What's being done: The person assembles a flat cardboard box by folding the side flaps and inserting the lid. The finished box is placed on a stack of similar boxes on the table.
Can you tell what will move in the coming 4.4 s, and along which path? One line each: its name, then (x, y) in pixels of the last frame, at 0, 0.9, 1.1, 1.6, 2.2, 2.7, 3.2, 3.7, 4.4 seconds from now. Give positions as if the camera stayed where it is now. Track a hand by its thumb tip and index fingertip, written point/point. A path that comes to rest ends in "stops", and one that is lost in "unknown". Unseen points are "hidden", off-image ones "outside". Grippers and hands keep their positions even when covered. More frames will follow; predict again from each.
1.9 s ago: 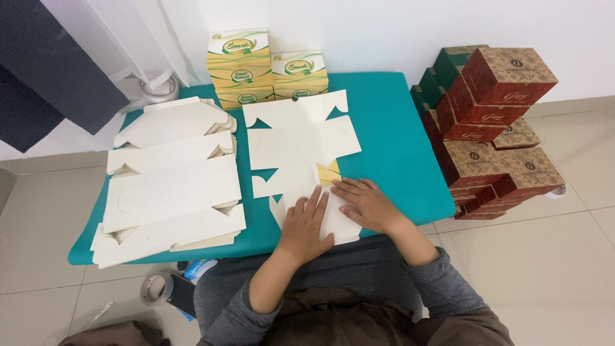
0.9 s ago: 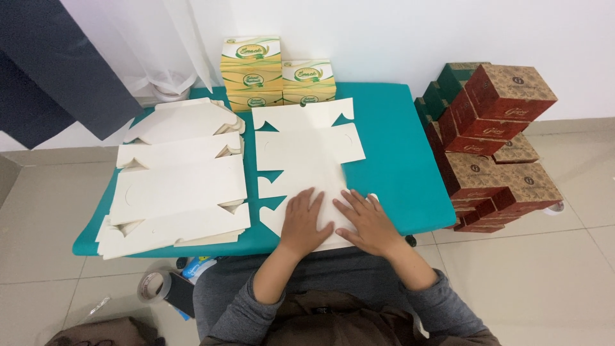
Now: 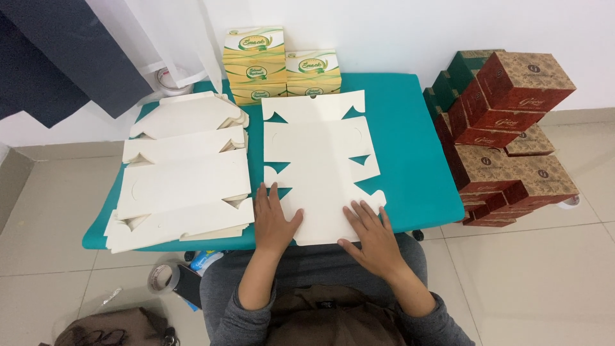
yellow and white cardboard snack box: (320, 165) (323, 165) (323, 165) (324, 164) (327, 172) (335, 162) (341, 168) (360, 166) (337, 172)
left hand: (300, 212)/(274, 184) (316, 195)/(300, 159) (314, 195)/(302, 161) (310, 166)/(301, 155) (308, 211)/(317, 202) (336, 206)/(330, 172) (362, 227)/(372, 211) (369, 235)/(372, 210) (365, 230)/(365, 201)
right hand: (338, 239)/(343, 210) (289, 231)/(307, 190) (289, 227)/(309, 191) (291, 231)/(309, 195) (354, 252)/(348, 247) (421, 203)/(412, 200) (421, 179)/(446, 157) (433, 180)/(461, 148) (380, 210)/(373, 187)

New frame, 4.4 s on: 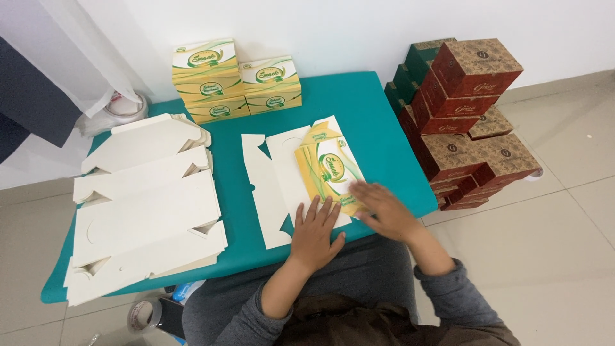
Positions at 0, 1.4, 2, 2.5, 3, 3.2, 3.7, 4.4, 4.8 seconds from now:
yellow and white cardboard snack box: (307, 181) (307, 179) (320, 174) (299, 184) (290, 186) (290, 185) (294, 181) (289, 186) (304, 182)
left hand: (343, 235)/(340, 205) (294, 231)/(276, 199) (267, 226)/(254, 199) (268, 224)/(255, 197) (268, 226)/(272, 213) (271, 227)/(272, 214) (273, 229)/(273, 213) (264, 221)/(267, 210) (296, 193)/(300, 160)
right hand: (356, 213)/(346, 190) (353, 198)/(362, 170) (390, 177)/(399, 159) (329, 201)/(325, 193) (340, 226)/(330, 202) (347, 220)/(335, 198) (326, 166)/(316, 146) (331, 238)/(328, 203) (355, 194)/(351, 173)

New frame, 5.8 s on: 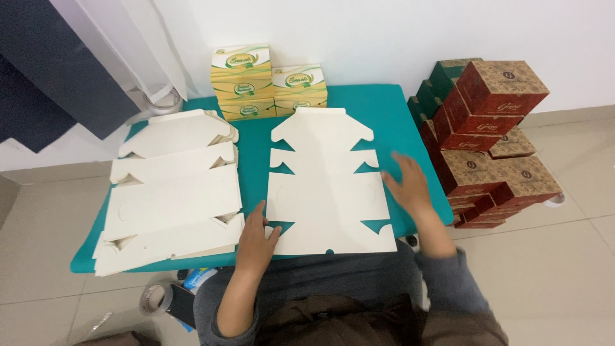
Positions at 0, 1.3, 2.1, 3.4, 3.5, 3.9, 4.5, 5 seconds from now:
left hand: (277, 228)/(263, 203) (319, 254)/(312, 223) (286, 213)/(294, 193) (343, 214)/(354, 196) (340, 214)/(352, 196) (340, 215)/(351, 196) (342, 213)/(350, 190) (268, 202)/(277, 179)
right hand: (382, 173)/(392, 155) (369, 252)/(359, 220) (382, 208)/(373, 203) (369, 219)/(359, 202) (370, 223)/(361, 207) (369, 225)/(359, 211) (353, 214)/(354, 190) (375, 211)/(370, 213)

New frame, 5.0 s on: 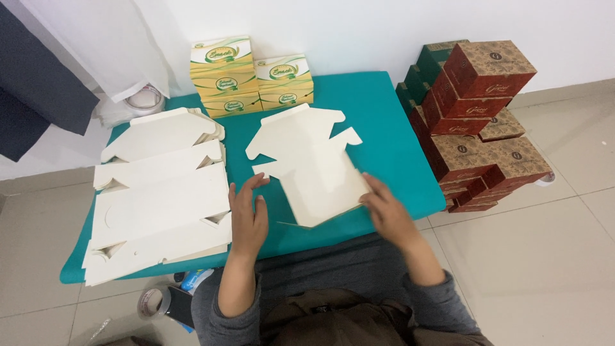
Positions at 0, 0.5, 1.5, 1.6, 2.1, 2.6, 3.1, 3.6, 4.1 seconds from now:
left hand: (256, 199)/(264, 175) (304, 193)/(300, 170) (310, 193)/(295, 166) (313, 191)/(295, 161) (313, 191)/(300, 165) (310, 191)/(301, 166) (291, 200)/(283, 177) (309, 235)/(292, 204) (271, 205)/(266, 183)
right hand: (366, 201)/(361, 203) (324, 230)/(326, 208) (335, 210)/(337, 214) (335, 213)/(338, 218) (330, 213)/(331, 207) (327, 212)/(321, 195) (304, 221)/(302, 209) (352, 207)/(342, 197) (342, 224)/(337, 199)

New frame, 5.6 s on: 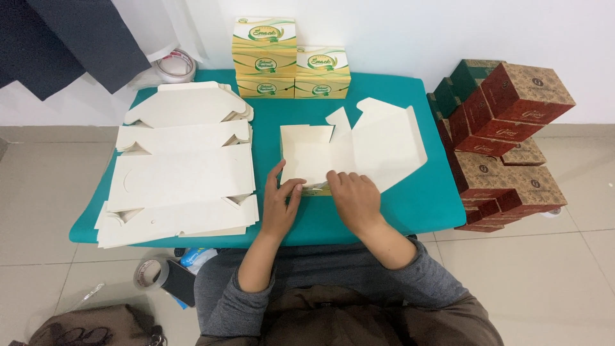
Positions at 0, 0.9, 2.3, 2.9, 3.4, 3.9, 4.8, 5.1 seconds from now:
yellow and white cardboard snack box: (338, 154) (323, 152) (355, 175) (362, 175) (328, 160) stops
left hand: (299, 183)/(305, 181) (297, 183)/(304, 181) (295, 189)/(293, 179) (319, 199)/(313, 194) (272, 202)/(256, 191) (300, 223)/(272, 205) (317, 195)/(308, 192) (328, 203)/(328, 191)
right hand: (343, 188)/(337, 185) (318, 214)/(320, 181) (401, 170)/(382, 159) (352, 208)/(342, 201) (358, 208)/(349, 202) stops

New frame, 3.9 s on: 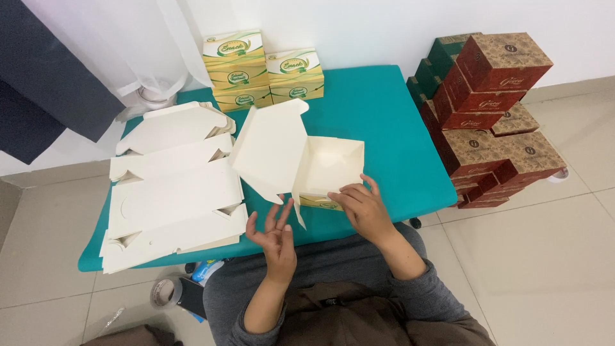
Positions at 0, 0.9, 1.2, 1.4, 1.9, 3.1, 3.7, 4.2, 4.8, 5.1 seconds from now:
yellow and white cardboard snack box: (306, 161) (300, 161) (304, 161) (303, 161) (307, 160) (312, 152) (309, 151) (310, 149) (321, 141) (319, 137)
left hand: (286, 225)/(255, 212) (302, 196)/(293, 194) (314, 202)/(312, 190) (313, 203)/(319, 189) (315, 205)/(330, 194) (288, 206)/(277, 176) (326, 213)/(320, 203) (317, 210)/(314, 202) (311, 189)/(312, 183) (314, 188)/(320, 182)
right hand: (340, 201)/(330, 196) (342, 203)/(328, 198) (342, 203)/(328, 198) (341, 202)/(329, 196) (340, 203)/(332, 198) (339, 215)/(339, 196) (345, 185)/(330, 172) (343, 189)/(330, 175) (360, 177)/(359, 171) (340, 164)/(345, 152)

